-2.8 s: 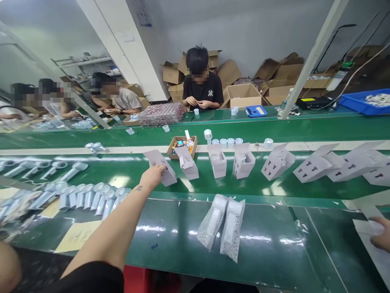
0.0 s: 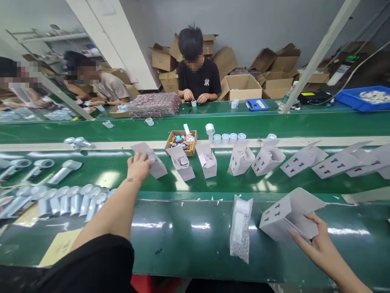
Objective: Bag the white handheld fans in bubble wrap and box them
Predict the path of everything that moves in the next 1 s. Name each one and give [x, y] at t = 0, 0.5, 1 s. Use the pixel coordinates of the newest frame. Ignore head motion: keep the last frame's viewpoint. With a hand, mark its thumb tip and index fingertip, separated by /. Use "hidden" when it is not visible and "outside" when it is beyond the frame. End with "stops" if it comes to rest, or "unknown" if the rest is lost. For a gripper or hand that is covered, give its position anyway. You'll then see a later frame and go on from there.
bubble-wrapped fan: [241, 227] [240, 218] [295, 224]
left hand: [150, 165]/[151, 164] [237, 230]/[235, 213] [286, 233]/[283, 225]

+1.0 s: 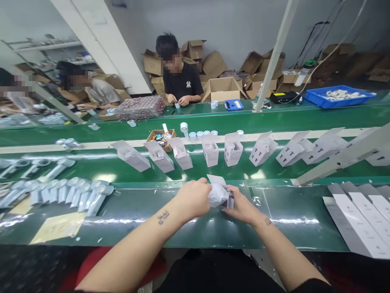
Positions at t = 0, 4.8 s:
white product box: [224, 195] [145, 159]

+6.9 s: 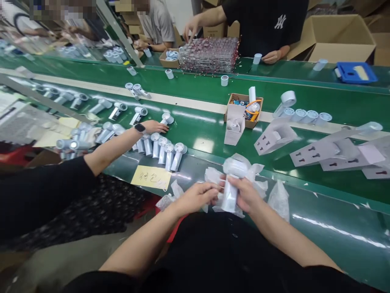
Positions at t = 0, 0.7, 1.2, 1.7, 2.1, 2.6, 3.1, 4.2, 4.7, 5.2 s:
bunch of bubble wrap bags: [235, 186] [217, 189] [252, 186] [228, 185] stops
white handheld fan: [232, 184] [282, 211] [258, 219] [277, 222] [277, 229] [272, 229] [278, 230] [318, 204] [321, 207] [321, 210]
white handheld fan: [178, 156] [178, 156] [178, 156] [178, 156] [178, 156] [178, 156] [178, 156] [179, 150] [223, 161] [286, 201]
bubble wrap bag: hidden hidden hidden [240, 196] [259, 178] [262, 178] [260, 176] [316, 201] [321, 206] [321, 210]
left hand: [208, 186]/[205, 190] [191, 178]/[188, 169] [249, 175]/[243, 172] [239, 189]/[238, 191] [251, 201]/[258, 197] [251, 195]/[260, 194] [265, 217]/[273, 219] [190, 154]/[186, 159] [231, 161]/[225, 170] [263, 161]/[262, 161]
right hand: [234, 179]/[231, 175] [284, 212]/[263, 188] [262, 230]/[253, 196] [280, 240]/[271, 205] [284, 231]/[267, 208] [274, 219]/[264, 205] [284, 214]/[279, 205] [322, 214]/[326, 206] [306, 196]/[307, 196] [300, 193]/[295, 191]

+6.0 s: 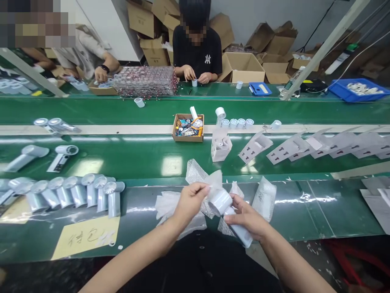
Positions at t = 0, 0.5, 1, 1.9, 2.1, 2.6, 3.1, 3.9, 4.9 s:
white handheld fan: [230, 213] [234, 224] [249, 247] [255, 193] stops
white handheld fan: [114, 198] [114, 198] [114, 198] [128, 189] [207, 184] [243, 190] [226, 202] [227, 229] [234, 230]
bubble wrap bag: [212, 189] [218, 182] [248, 243] [254, 193] stops
bubble wrap bag: [196, 173] [196, 173] [196, 173] [196, 173] [196, 173] [216, 164] [210, 194] [215, 203] [215, 201]
left hand: [209, 189]/[211, 194] [225, 220]/[228, 220] [237, 257]/[243, 264] [138, 190]/[136, 202] [196, 179]/[194, 191] [204, 168]/[209, 167] [215, 192]/[213, 198] [208, 201]/[210, 203] [219, 218]/[222, 222]
right hand: [224, 217]/[222, 198] [229, 208]/[232, 207] [272, 275]/[284, 289] [243, 186]/[250, 181] [220, 174]/[218, 176] [243, 180]/[230, 180] [230, 198]/[220, 196] [225, 232]/[220, 217] [237, 216]/[243, 228]

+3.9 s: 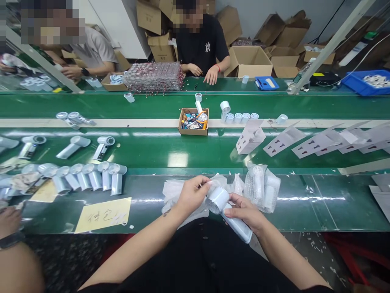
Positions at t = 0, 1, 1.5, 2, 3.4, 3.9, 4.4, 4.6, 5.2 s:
white handheld fan: [228, 212] [233, 213] [258, 208] hidden [284, 190] stops
white handheld fan: [117, 178] [117, 178] [117, 178] [143, 182] [237, 220] [238, 219] [240, 222] [240, 214] [250, 218]
bubble wrap bag: [217, 186] [216, 187] [258, 208] hidden [284, 190] stops
bubble wrap bag: [230, 198] [230, 198] [230, 198] [230, 198] [236, 188] [229, 187] [248, 186] [242, 180] [236, 187]
left hand: [210, 185]/[213, 188] [220, 201]/[223, 205] [213, 201]/[217, 207] [152, 182]/[146, 192] [230, 190]/[229, 196] [235, 192]/[230, 196] [230, 202]/[234, 201] [224, 195]/[227, 194] [235, 209]/[242, 203]
right hand: [225, 213]/[222, 201] [238, 200]/[243, 212] [258, 200]/[259, 189] unknown

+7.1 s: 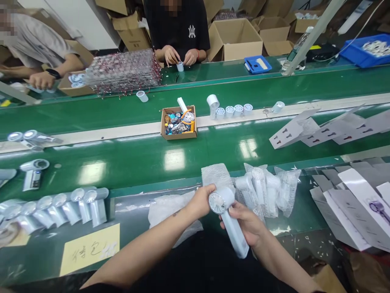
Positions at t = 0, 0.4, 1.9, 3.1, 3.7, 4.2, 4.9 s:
white handheld fan: [229, 218] [231, 232] [240, 239] hidden [231, 200] stops
white handheld fan: [97, 205] [97, 205] [97, 205] [242, 214] [226, 219] [228, 223] [237, 231]
bubble wrap bag: [216, 178] [212, 190] [238, 236] hidden [231, 200] stops
bubble wrap bag: hidden hidden hidden [168, 221] [198, 211] [205, 199] [231, 256]
left hand: [218, 201]/[212, 200] [211, 202]/[212, 206] [185, 241]/[189, 243] [171, 237]/[164, 240] [194, 210]/[195, 215] [198, 237]/[205, 233] [196, 254]/[204, 256]
right hand: [230, 211]/[225, 205] [226, 222]/[224, 214] [231, 228]/[236, 207] [225, 213]/[221, 215] [212, 236]/[210, 223] [214, 229]/[220, 218] [243, 257]/[260, 268]

